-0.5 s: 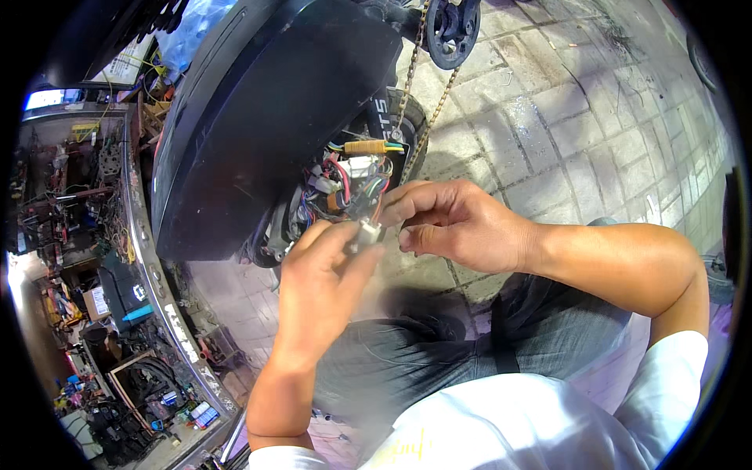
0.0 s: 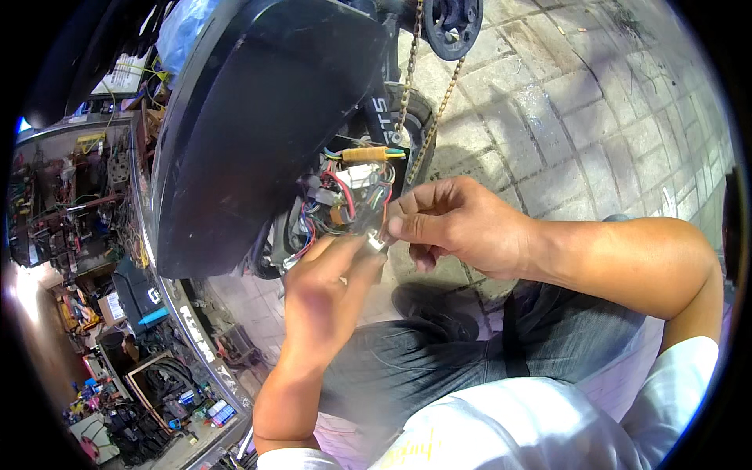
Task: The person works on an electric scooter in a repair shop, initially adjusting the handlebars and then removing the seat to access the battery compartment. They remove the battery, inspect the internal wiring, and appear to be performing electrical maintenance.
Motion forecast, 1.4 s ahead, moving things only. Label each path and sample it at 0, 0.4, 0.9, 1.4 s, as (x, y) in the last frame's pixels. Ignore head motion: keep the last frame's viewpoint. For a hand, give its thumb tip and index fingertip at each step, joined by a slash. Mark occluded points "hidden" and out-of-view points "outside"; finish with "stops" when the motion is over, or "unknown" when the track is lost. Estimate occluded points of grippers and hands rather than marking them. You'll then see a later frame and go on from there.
right hand: (391, 228)/(392, 238) (388, 225)/(404, 240) (388, 219)/(392, 232) (391, 216)/(400, 223)

